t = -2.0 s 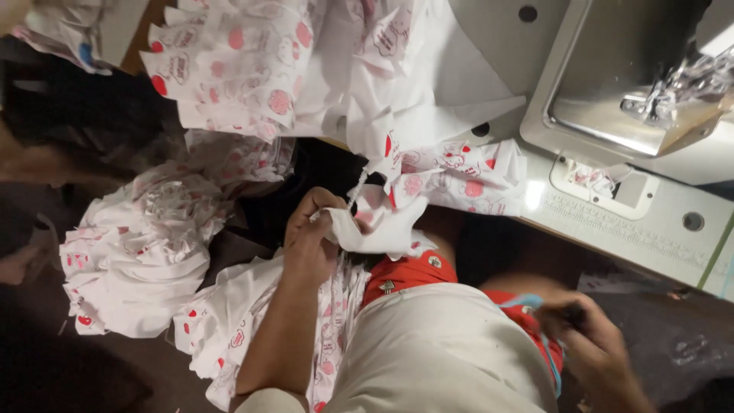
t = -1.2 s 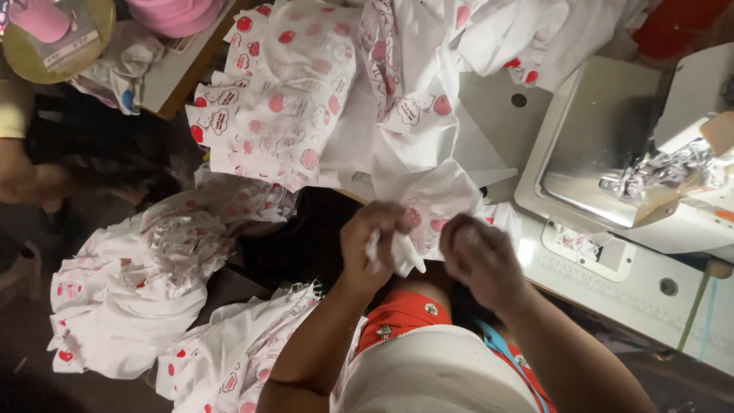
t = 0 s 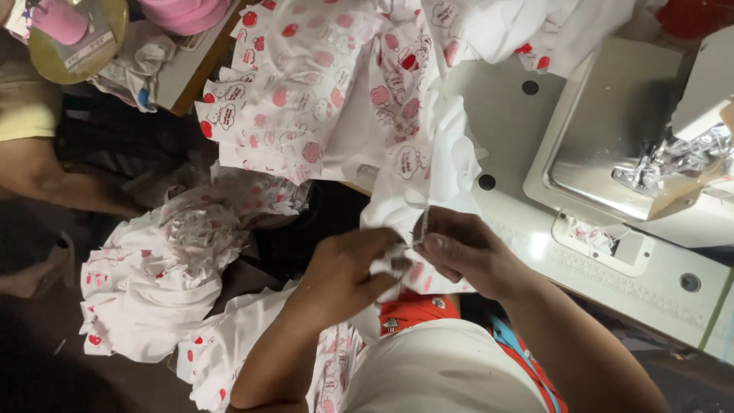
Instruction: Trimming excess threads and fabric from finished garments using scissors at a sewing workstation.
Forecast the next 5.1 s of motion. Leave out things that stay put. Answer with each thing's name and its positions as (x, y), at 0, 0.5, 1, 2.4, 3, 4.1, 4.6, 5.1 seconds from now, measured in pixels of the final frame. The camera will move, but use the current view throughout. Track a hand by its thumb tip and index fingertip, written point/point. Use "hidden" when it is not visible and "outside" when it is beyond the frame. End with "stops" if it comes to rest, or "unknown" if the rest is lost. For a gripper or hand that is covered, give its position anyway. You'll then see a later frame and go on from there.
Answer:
small black thread snips: (422, 239) (456, 127) (484, 66) (409, 314) (456, 186) (433, 308) (404, 350) (443, 308)
bunch of white red-printed garment pieces: (407, 258) (416, 210) (413, 159) (374, 311) (415, 256) (351, 348) (358, 327) (387, 321)
left hand: (398, 267)/(398, 240) (415, 157)/(413, 149) (442, 48)/(445, 39) (388, 280)/(387, 259) (399, 229)/(409, 201) (326, 360)/(325, 334) (380, 350)/(378, 315) (409, 352)/(407, 348)
right hand: (427, 239)/(419, 254) (463, 104)/(444, 138) (493, 58)/(489, 96) (392, 326)/(404, 322) (455, 175)/(449, 195) (420, 312)/(408, 313) (397, 357)/(408, 361) (447, 299)/(449, 318)

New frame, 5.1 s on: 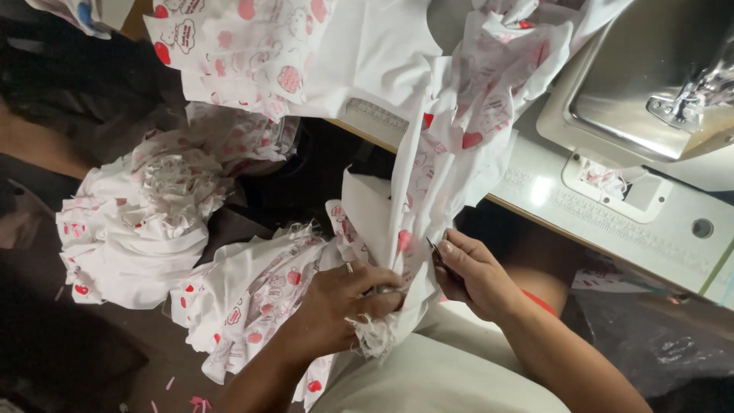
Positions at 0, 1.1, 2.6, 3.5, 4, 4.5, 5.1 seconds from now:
small black thread snips: (439, 255) hidden hidden (425, 209) (541, 157) (545, 175) (565, 187)
bunch of white red-printed garment pieces: (378, 270) (374, 274) (442, 202) (386, 252) (273, 262) outside (203, 324)
left hand: (401, 300)/(399, 297) (358, 288)/(352, 284) (438, 247)/(459, 224) (379, 293)/(400, 285) (115, 340)/(121, 314) (229, 305)/(223, 275) (486, 86)/(478, 87)
right hand: (443, 245)/(445, 264) (428, 249)/(430, 269) (524, 224)/(502, 243) (423, 208)/(431, 229) (555, 144)/(560, 157) (549, 169)/(552, 176) (538, 188)/(562, 176)

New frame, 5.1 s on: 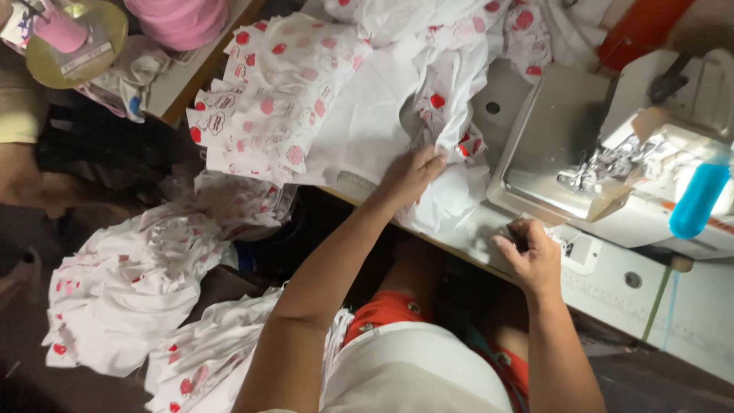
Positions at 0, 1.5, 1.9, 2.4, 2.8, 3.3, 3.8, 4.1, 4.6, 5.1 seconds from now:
small black thread snips: (516, 237) (382, 315) (410, 247) (397, 233) (517, 238) (353, 273) (417, 207) (410, 192) (539, 196) (355, 290)
bunch of white red-printed garment pieces: (445, 166) (376, 269) (370, 255) (356, 230) (384, 256) (320, 300) (386, 240) (384, 238) (379, 219) (330, 311)
left hand: (442, 156)/(438, 158) (370, 310)/(364, 269) (356, 276)/(366, 273) (380, 202)/(379, 180) (288, 256)/(281, 269) (319, 318)/(331, 309) (376, 232)/(385, 218) (390, 210)/(389, 191) (356, 236)/(350, 225) (323, 319)/(321, 329)
right hand: (495, 239)/(513, 229) (365, 327)/(378, 323) (415, 233)/(413, 257) (396, 236)/(393, 240) (525, 235)/(493, 243) (355, 276)/(365, 297) (417, 209)/(412, 239) (409, 193)/(411, 209) (534, 197)/(522, 192) (362, 280)/(365, 311)

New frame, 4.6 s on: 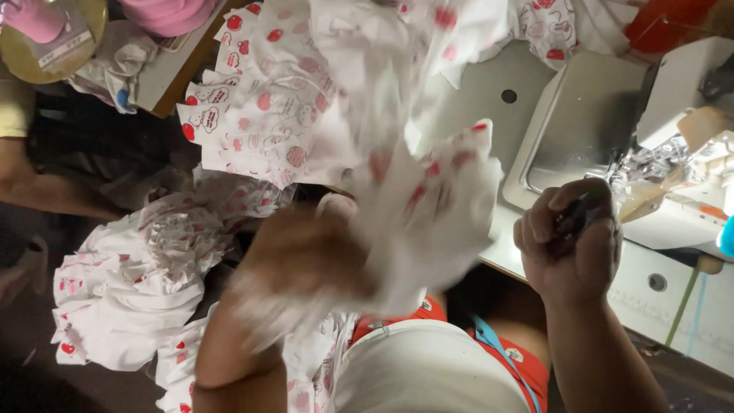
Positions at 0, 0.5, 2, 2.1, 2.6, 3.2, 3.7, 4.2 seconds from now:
small black thread snips: (573, 220) (365, 311) hidden (403, 284) hidden hidden hidden (408, 325)
bunch of white red-printed garment pieces: (390, 241) (322, 329) (395, 319) (383, 330) (386, 324) (407, 291) (353, 305) (369, 284)
left hand: (369, 289)/(360, 269) (331, 345)/(329, 359) (388, 342)/(390, 349) (381, 340)/(386, 346) (382, 337)/(391, 348) (379, 314)/(373, 309) (338, 352)/(344, 354) (378, 307)/(397, 263)
right hand: (567, 221)/(554, 215) (372, 303)/(375, 333) (437, 276)/(440, 292) (407, 279)/(411, 302) (413, 286)/(419, 302) (499, 287)/(481, 289) (397, 303)/(401, 321) (404, 334)/(403, 336)

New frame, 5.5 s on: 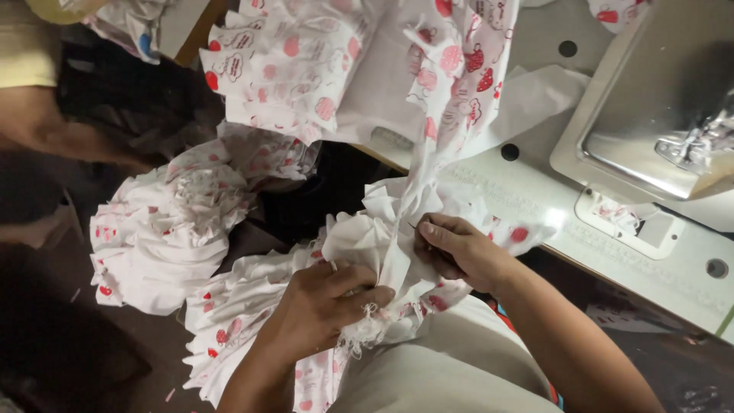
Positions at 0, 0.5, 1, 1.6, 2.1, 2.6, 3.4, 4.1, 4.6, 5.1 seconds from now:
small black thread snips: (420, 232) (494, 209) (554, 191) (557, 212) (567, 211) (509, 241) (370, 311) (430, 233) (464, 239) (428, 289)
bunch of white red-printed garment pieces: (390, 270) (334, 284) outside (254, 323) stops
bunch of white red-printed garment pieces: hidden (453, 87) (453, 87) (453, 87) (473, 212) (372, 284) (363, 315) (393, 242) (442, 200) (382, 305)
left hand: (345, 289)/(384, 295) (204, 307)/(207, 301) (153, 378)/(153, 338) (406, 218)/(398, 200) (470, 317)/(433, 321) (308, 326)/(329, 334) (321, 339)/(327, 363) (407, 285)/(412, 251) (466, 185)/(469, 179) (399, 314)/(399, 311)
right hand: (423, 226)/(426, 249) (478, 203)/(476, 204) (540, 193)/(560, 187) (537, 215)/(558, 205) (541, 212)/(564, 201) (460, 247)/(454, 231) (372, 299)/(381, 333) (436, 215)/(427, 235) (484, 232)/(474, 250) (438, 286)/(440, 307)

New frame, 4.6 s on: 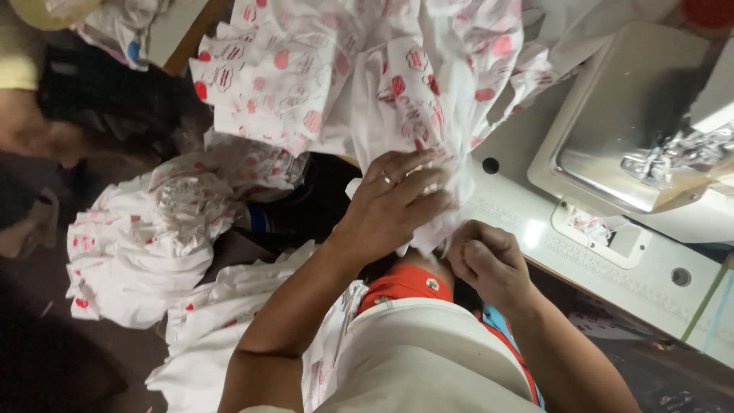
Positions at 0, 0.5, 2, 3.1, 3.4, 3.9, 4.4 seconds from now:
small black thread snips: (445, 250) (411, 299) hidden (501, 333) (522, 326) hidden hidden
bunch of white red-printed garment pieces: (424, 212) (365, 317) (428, 258) (457, 281) (457, 284) (374, 273) outside
left hand: (444, 199)/(447, 192) (381, 323)/(382, 320) (420, 280)/(431, 259) (476, 363)/(476, 347) (471, 379)/(477, 355) (235, 341)/(269, 301) outside/(184, 394)
right hand: (464, 243)/(455, 260) (420, 296)/(423, 316) (546, 313)/(533, 323) (510, 341)/(481, 343) (538, 344)/(498, 340) (593, 337)/(587, 331) (614, 211)/(613, 220)

